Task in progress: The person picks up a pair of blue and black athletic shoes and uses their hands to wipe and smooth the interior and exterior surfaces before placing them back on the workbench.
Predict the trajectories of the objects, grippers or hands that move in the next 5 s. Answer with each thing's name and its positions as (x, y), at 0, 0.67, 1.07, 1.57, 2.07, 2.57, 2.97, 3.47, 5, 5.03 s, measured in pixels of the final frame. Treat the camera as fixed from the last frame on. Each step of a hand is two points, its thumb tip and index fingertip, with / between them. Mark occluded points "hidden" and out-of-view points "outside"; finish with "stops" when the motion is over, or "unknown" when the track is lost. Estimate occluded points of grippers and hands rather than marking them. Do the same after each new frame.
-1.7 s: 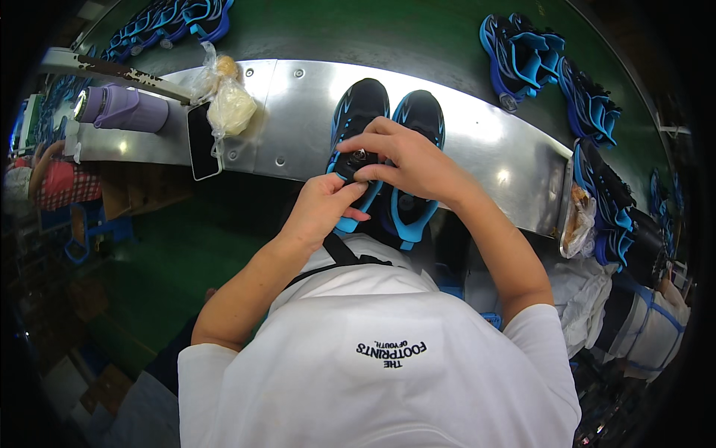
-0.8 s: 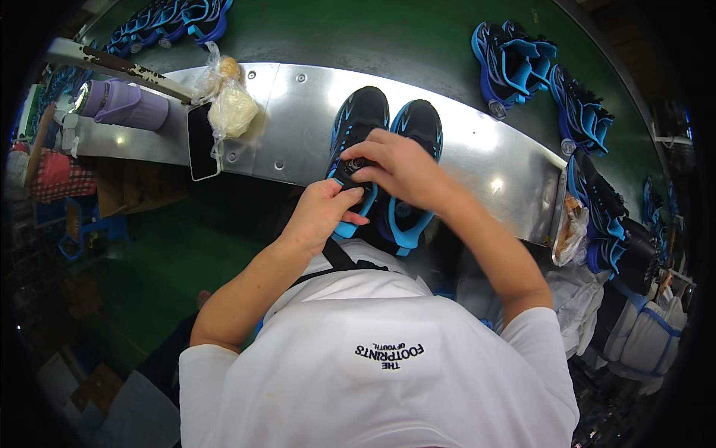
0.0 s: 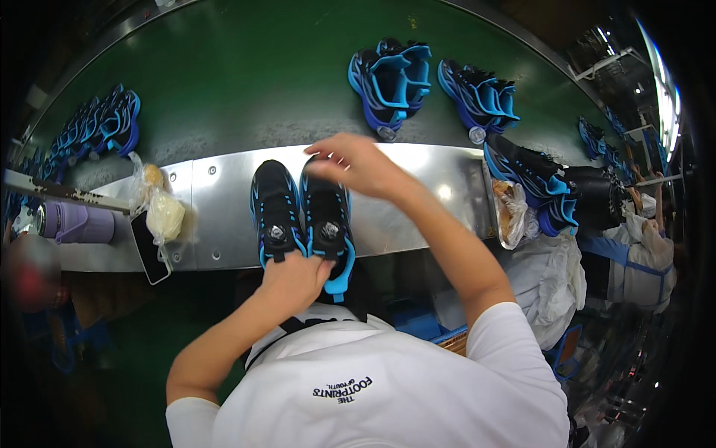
black and blue athletic shoe: (277, 218) (193, 101) stops
black and blue athletic shoe: (328, 224) (231, 83) stops
black and blue athletic shoe: (377, 90) (347, 100) (280, 206) (279, 213) (284, 211) (294, 211) (290, 220) (286, 218) stops
black and blue athletic shoe: (412, 74) (396, 106) (330, 184) (333, 198) (326, 198) (333, 198) stops
left hand: (325, 264)/(317, 261) (251, 131)/(244, 113) (274, 221)/(274, 187) (281, 218)/(291, 194) (284, 236)/(293, 219) (286, 231)/(295, 208) (293, 234)/(294, 219) (297, 228)/(300, 220) (348, 222)/(356, 226) (348, 223)/(356, 226)
right hand: (314, 173)/(310, 153) (346, 143)/(365, 127) (349, 252)/(335, 221) (342, 190)/(331, 170) (332, 224)/(320, 207) (338, 219)/(321, 191) (331, 214)/(325, 196) (345, 207)/(339, 193) stops

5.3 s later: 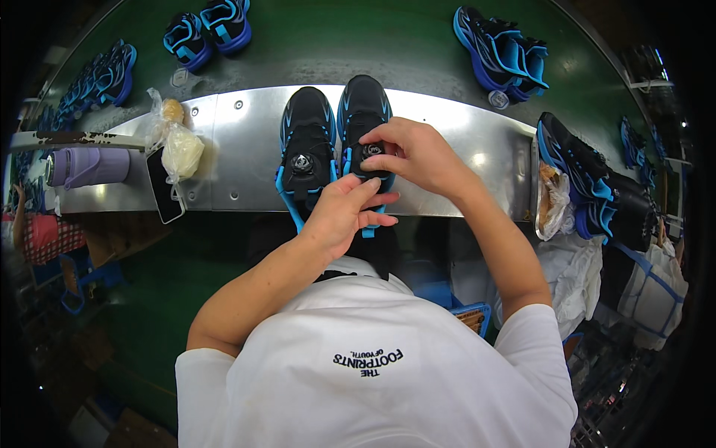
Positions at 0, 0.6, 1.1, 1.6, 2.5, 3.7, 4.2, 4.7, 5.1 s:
black and blue athletic shoe: (305, 157) (305, 157) (305, 157) (305, 157) (305, 157) (309, 163) (311, 168) stops
left hand: (377, 179)/(385, 185) (377, 177)/(385, 182) (371, 199)/(385, 205) (384, 163)/(347, 161) (366, 167)/(373, 148) (309, 176)/(309, 159) (314, 189)/(326, 185) (317, 187)/(315, 155) (307, 192)/(318, 161)
right hand: (372, 162)/(363, 141) (365, 164)/(368, 142) (385, 150)/(387, 125) (357, 176)/(363, 126) (385, 156)/(381, 123) (412, 115)/(400, 106) (384, 103)/(373, 96) (279, 100)/(285, 99) (289, 82)/(290, 84)

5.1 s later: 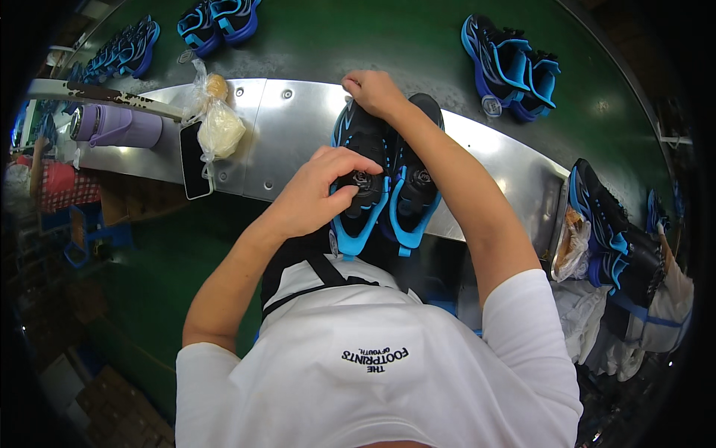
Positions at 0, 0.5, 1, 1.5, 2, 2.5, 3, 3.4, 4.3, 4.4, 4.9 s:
black and blue athletic shoe: (360, 174) (361, 174) (358, 174) (349, 166) (350, 170) (353, 171) (353, 175) (350, 173) (281, 20) (281, 18) (271, 21)
black and blue athletic shoe: (416, 174) (416, 174) (416, 174) (416, 174) (416, 174) (416, 174) (416, 174) (416, 174) (328, 10) (332, 12) (318, 6)
black and blue athletic shoe: (492, 60) (492, 60) (492, 60) (492, 60) (492, 60) (492, 60) (492, 60) (492, 60) (448, 41) (444, 54) (345, 152)
black and blue athletic shoe: (537, 83) (537, 83) (537, 83) (537, 83) (537, 83) (537, 83) (537, 83) (537, 83) (495, 62) (487, 79) (417, 169)
left hand: (352, 199)/(369, 171) (361, 195)/(375, 175) (347, 187)/(377, 175) (344, 201)/(359, 201) (352, 199)/(366, 196) (366, 167)/(336, 168) (348, 190)/(343, 167) (347, 215)/(352, 222) (320, 21)/(316, 20) (332, 32)/(323, 23) (346, 149)/(356, 128)
right hand: (345, 83)/(344, 84) (350, 82)/(348, 83) (348, 84)/(346, 82) (365, 191)/(344, 174) (353, 183)/(349, 161) (353, 208)/(360, 146) (368, 192)/(357, 149) (354, 191)/(362, 168) (451, 77)/(464, 65) (442, 81)/(456, 73) (424, 182)/(428, 156)

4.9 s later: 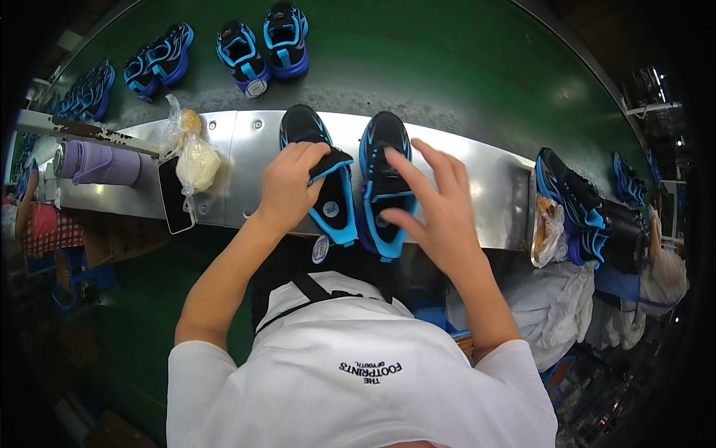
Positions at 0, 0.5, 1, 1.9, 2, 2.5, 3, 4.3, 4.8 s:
black and blue athletic shoe: (319, 174) (315, 177) (330, 178) (335, 177) (338, 175) (344, 180) (336, 180) stops
black and blue athletic shoe: (387, 183) (384, 192) (416, 194) (425, 194) (424, 193) (430, 204) (416, 203) (393, 201) (393, 204)
left hand: (320, 171)/(327, 150) (313, 193)/(328, 188) (306, 197)/(326, 168) (310, 207)/(327, 180) (318, 208)/(332, 182) (334, 191)/(335, 177) (328, 187)/(329, 180) (334, 190)/(352, 168) (331, 198)/(344, 171)
right hand: (396, 194)/(397, 169) (398, 195)/(395, 170) (384, 206)/(378, 182) (382, 223)/(381, 191) (376, 227)/(377, 192) (377, 209)/(374, 185) (372, 214)/(372, 196) (388, 214)/(392, 190) (390, 216)/(393, 194)

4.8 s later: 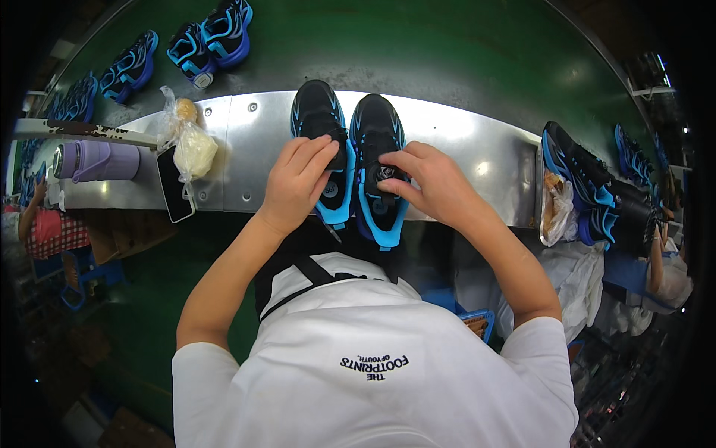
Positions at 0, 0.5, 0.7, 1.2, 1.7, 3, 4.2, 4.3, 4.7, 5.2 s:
left hand: (325, 173)/(335, 145) (336, 153)/(332, 142) (335, 159)/(338, 147) (388, 206)/(401, 203) (385, 180)/(366, 172) (384, 216)/(392, 206) (324, 161)/(331, 127) (327, 162)/(327, 128) (332, 171)/(331, 137) (323, 166)/(330, 126)
right hand: (385, 188)/(387, 166) (383, 187)/(378, 166) (386, 183)/(375, 164) (385, 186)/(378, 166) (388, 207)/(393, 139) (378, 190)/(378, 166) (364, 112)/(358, 94) (361, 109)/(355, 93) (341, 101)/(337, 90) (337, 101)/(332, 92)

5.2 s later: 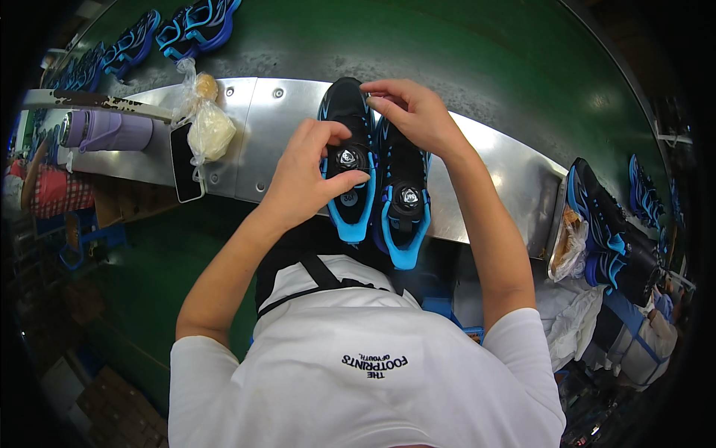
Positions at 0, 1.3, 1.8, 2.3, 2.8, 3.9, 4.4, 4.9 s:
black and blue athletic shoe: (348, 158) (360, 154) outside (256, 7) stops
black and blue athletic shoe: (404, 190) (416, 184) (315, 14) (300, 14) stops
black and blue athletic shoe: (595, 207) (595, 207) (595, 208) (598, 197) (378, 128) (362, 133) (400, 147) (373, 137)
black and blue athletic shoe: (603, 269) (603, 269) (601, 268) (608, 267) (454, 184) (401, 211) (402, 219) (409, 191)
left hand: (347, 171)/(361, 129) (394, 239)/(391, 225) (289, 10)/(280, 11) (293, 77)/(301, 71) (390, 152)/(369, 104) (369, 120)/(378, 103) (374, 168)/(401, 161) (365, 156)/(386, 150)
right hand: (372, 103)/(366, 90) (448, 166)/(445, 155) (608, 256)/(616, 251) (615, 230)/(619, 232) (400, 227)/(403, 192) (430, 194)/(435, 163) (412, 242)/(400, 218) (405, 207)/(399, 182)

